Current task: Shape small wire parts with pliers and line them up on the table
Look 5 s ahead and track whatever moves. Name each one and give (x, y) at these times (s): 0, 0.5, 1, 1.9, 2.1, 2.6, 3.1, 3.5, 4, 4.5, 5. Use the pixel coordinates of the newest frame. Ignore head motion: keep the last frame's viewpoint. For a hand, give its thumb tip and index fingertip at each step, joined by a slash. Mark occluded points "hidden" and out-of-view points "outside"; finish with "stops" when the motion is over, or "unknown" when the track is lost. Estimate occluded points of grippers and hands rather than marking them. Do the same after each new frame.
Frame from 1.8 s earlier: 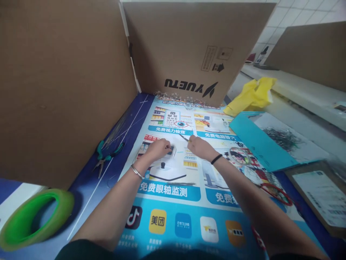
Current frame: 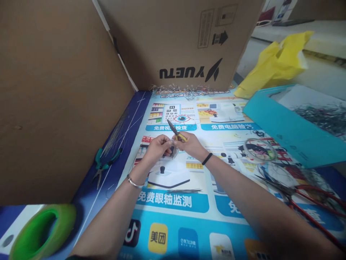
yellow-handled needle-nose pliers: (177, 134) (178, 133) (180, 132) (203, 123) (201, 128) (190, 119) (217, 83) (177, 132) (172, 138) (171, 141) (171, 141)
small thin wire piece: (172, 142) (173, 141) (175, 141) (169, 141) (170, 139) (170, 139) (171, 139) (160, 134) (157, 138) stops
left hand: (175, 141)/(169, 144) (175, 141)/(171, 143) (174, 139)/(171, 143) (168, 138)/(167, 139) (168, 138)/(167, 140) (168, 138)/(167, 139) (169, 138)/(168, 139) (158, 133)/(157, 136) (154, 133)/(153, 137) stops
right hand: (175, 143)/(174, 140) (175, 143)/(174, 140) (175, 140)/(175, 136) (197, 127)/(194, 129) (196, 132)/(194, 132) (188, 123)/(186, 124) (230, 71)/(209, 90) (175, 137)/(176, 133) (175, 145)/(175, 136) (175, 145)/(174, 138) (176, 144)/(173, 138)

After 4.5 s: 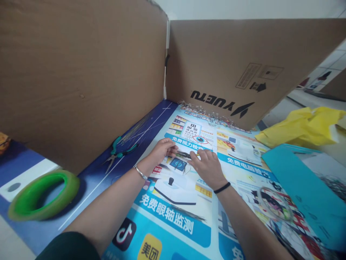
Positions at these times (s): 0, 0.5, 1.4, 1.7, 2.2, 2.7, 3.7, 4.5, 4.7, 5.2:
left hand: (177, 143)/(173, 145) (177, 143)/(174, 145) (179, 145)/(176, 149) (179, 146)/(176, 150) (177, 144)/(174, 147) (179, 146)/(176, 149) (179, 147)/(176, 150) (179, 148)/(176, 151) (179, 149)/(176, 152) (180, 145)/(176, 147)

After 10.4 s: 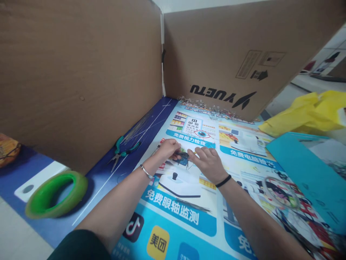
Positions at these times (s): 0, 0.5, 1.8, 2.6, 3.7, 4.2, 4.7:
yellow-handled needle-nose pliers: (186, 155) (186, 154) (189, 155) (195, 149) stops
left hand: (183, 146)/(180, 148) (182, 145)/(180, 148) (183, 144)/(184, 148) (179, 143)/(178, 147) (184, 157)/(182, 158) stops
right hand: (194, 157)/(189, 152) (194, 157)/(188, 152) (189, 159)/(192, 155) (195, 153)/(197, 148) stops

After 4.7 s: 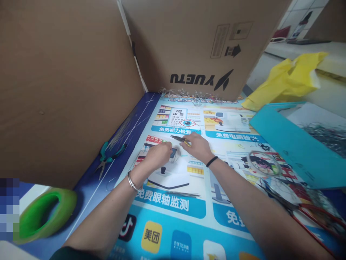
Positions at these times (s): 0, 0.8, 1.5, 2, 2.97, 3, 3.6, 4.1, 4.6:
yellow-handled needle-nose pliers: (183, 140) (183, 140) (178, 140) (176, 142) stops
small thin wire piece: hidden (178, 148) (164, 138) stops
left hand: (170, 150)/(170, 152) (178, 150)/(177, 153) (160, 134)/(157, 136) (161, 133)/(159, 135) stops

